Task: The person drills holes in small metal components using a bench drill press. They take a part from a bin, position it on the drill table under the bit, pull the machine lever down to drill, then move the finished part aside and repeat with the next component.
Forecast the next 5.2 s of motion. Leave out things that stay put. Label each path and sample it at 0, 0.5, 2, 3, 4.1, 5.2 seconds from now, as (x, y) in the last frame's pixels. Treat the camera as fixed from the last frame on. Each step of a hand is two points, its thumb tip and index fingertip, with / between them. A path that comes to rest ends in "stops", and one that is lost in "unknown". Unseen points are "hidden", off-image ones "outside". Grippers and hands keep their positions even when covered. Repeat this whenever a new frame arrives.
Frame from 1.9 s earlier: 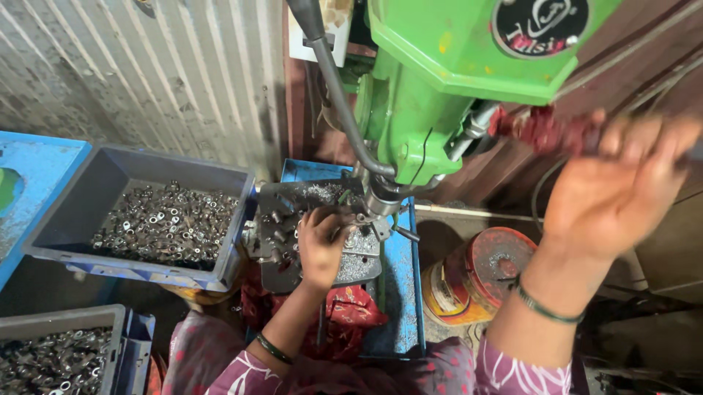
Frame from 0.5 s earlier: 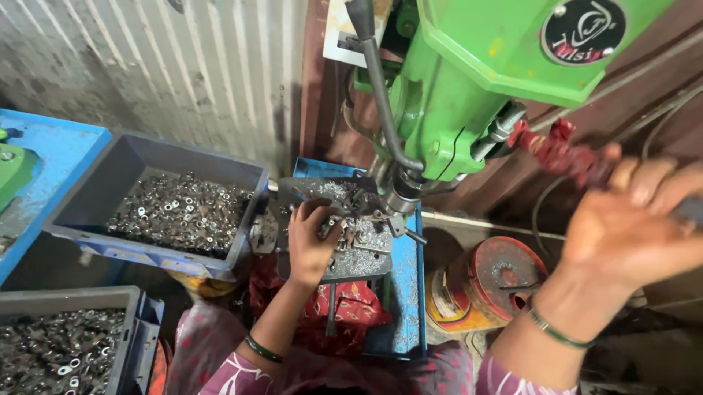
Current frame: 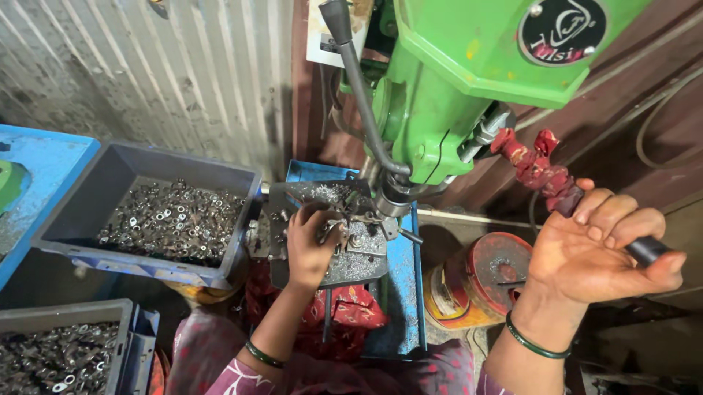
drill feed lever wrapped in red cloth: (564, 195) (597, 73) (599, 91) (594, 101) (578, 143) (587, 87)
small metal eyelet part: (343, 226) (361, 221) (349, 239) hidden hidden hidden
left hand: (339, 229)/(334, 216) (359, 228)/(353, 214) (343, 245)/(335, 234) (366, 227)/(364, 218) (332, 207)/(321, 193) (361, 225)/(356, 222)
right hand: (693, 264)/(605, 252) outside outside/(686, 103) outside/(686, 110) outside/(671, 171) outside/(692, 62)

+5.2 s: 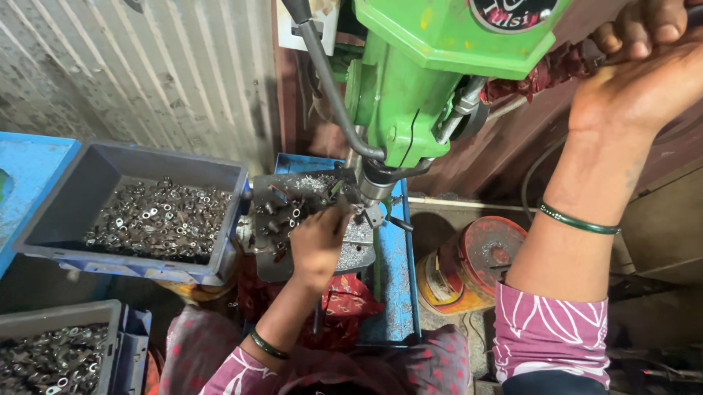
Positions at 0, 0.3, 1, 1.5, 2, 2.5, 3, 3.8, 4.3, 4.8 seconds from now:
drill feed lever wrapped in red cloth: (568, 63) (572, 62) (571, 124) (570, 111) (540, 181) (573, 84) (566, 83) (565, 85) (541, 174) (555, 138)
left hand: (348, 215)/(343, 211) (350, 217)/(345, 212) (354, 221)/(354, 211) (340, 225)/(348, 209) (338, 226)/(345, 210) (318, 212)/(331, 199) (269, 194)/(272, 188) (354, 221)/(345, 211) (353, 217)/(347, 206) (346, 212)/(348, 206)
right hand: outside/(671, 31) outside/(666, 40) (697, 150)/(645, 161) outside/(653, 137) (660, 246)/(605, 242) (677, 69)/(649, 109) outside/(665, 87) outside/(659, 88) (659, 231)/(609, 237) outside/(643, 170)

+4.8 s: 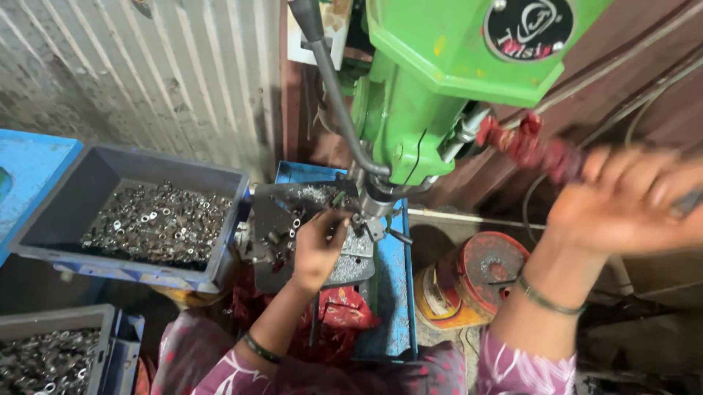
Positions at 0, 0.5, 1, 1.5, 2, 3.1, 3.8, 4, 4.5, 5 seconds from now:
drill feed lever wrapped in red cloth: (558, 160) (577, 97) (577, 104) (585, 114) (557, 197) (579, 117) (573, 118) (574, 120) (559, 170) (547, 194)
small metal eyelet part: hidden hidden hidden hidden hidden hidden (337, 233) (351, 226) (356, 225) (353, 220)
left hand: (347, 224)/(348, 218) (343, 227)/(337, 218) (347, 237)/(341, 227) (355, 238)/(347, 231) (355, 224)/(348, 213) (321, 209)/(324, 193) (337, 238)/(334, 216) (351, 232)/(346, 218) (355, 232)/(348, 217) (346, 228)/(346, 216)
right hand: outside/(645, 196) outside/(682, 104) outside/(680, 108) outside/(674, 121) (688, 274)/(626, 260) (696, 105)/(666, 142) outside/(665, 140) outside/(668, 142) (698, 233)/(640, 231) (663, 265)/(611, 255)

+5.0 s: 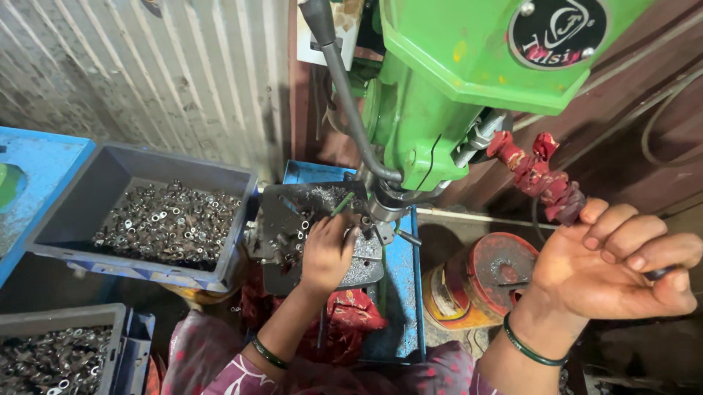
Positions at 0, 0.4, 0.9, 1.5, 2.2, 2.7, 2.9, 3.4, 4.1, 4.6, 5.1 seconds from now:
drill feed lever wrapped in red cloth: (564, 199) (591, 108) (590, 113) (564, 195) (580, 162) (571, 182) (562, 196) (581, 162) (595, 112) (595, 115) (589, 134)
left hand: (355, 230)/(355, 219) (355, 217)/(349, 219) (353, 238)/(347, 229) (356, 229)/(352, 219) (358, 228)/(344, 201) (346, 228)/(332, 203) (342, 227)/(328, 204) (354, 228)/(348, 210) (311, 224)/(299, 214) (359, 229)/(353, 216) (361, 235)/(354, 222)
right hand: (689, 276)/(631, 264) outside/(697, 120) outside/(692, 130) outside/(642, 260) outside/(670, 208) (701, 234)/(649, 237) (677, 269)/(623, 265) outside/(662, 205) outside/(679, 120) outside/(680, 121) outside/(675, 158)

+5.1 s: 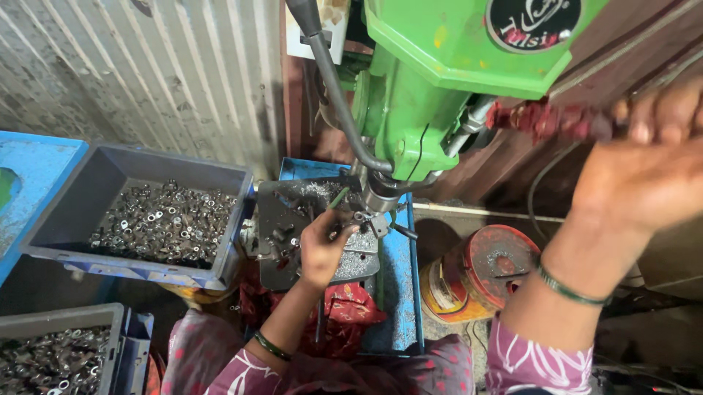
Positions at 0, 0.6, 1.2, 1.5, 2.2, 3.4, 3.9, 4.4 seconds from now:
drill feed lever wrapped in red cloth: (579, 123) (548, 193) (585, 105) (584, 79) (577, 157) hidden hidden hidden
small metal eyelet part: hidden hidden hidden (337, 216) (352, 218) hidden hidden hidden
left hand: (357, 229)/(350, 217) (355, 229)/(347, 217) (353, 214)/(346, 210) (338, 219)/(333, 214) (350, 229)/(346, 217) (287, 226)/(272, 209) (319, 236)/(311, 224) (339, 231)/(335, 212)
right hand: outside/(663, 143) (667, 269)/(613, 255) outside/(688, 101) outside/(684, 69) outside/(655, 204) unknown

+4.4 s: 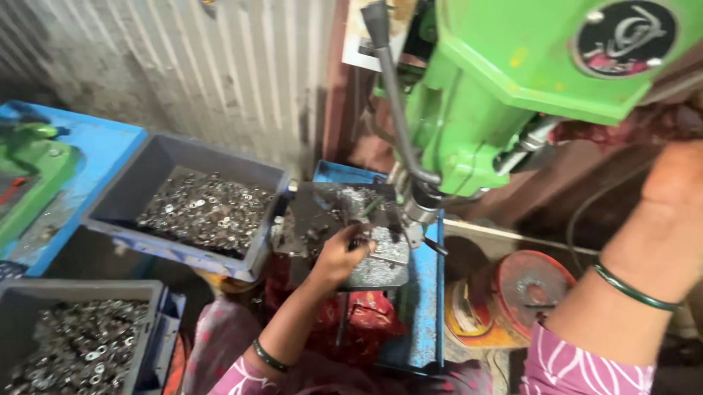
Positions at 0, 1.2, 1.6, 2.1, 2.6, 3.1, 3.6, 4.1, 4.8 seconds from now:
drill feed lever wrapped in red cloth: hidden (664, 119) (656, 170) (620, 224) (663, 129) (661, 112) (657, 146) (622, 220) (676, 93)
small metal eyelet part: (364, 238) (395, 229) (396, 230) (396, 231) (390, 220) hidden hidden hidden hidden
left hand: (369, 241)/(367, 222) (394, 239)/(389, 225) (396, 238)/(389, 224) (396, 238)/(390, 223) (388, 220)/(381, 224) (385, 236)/(378, 227) (389, 237)/(384, 229) (387, 233)/(381, 221) (297, 203)/(284, 183)

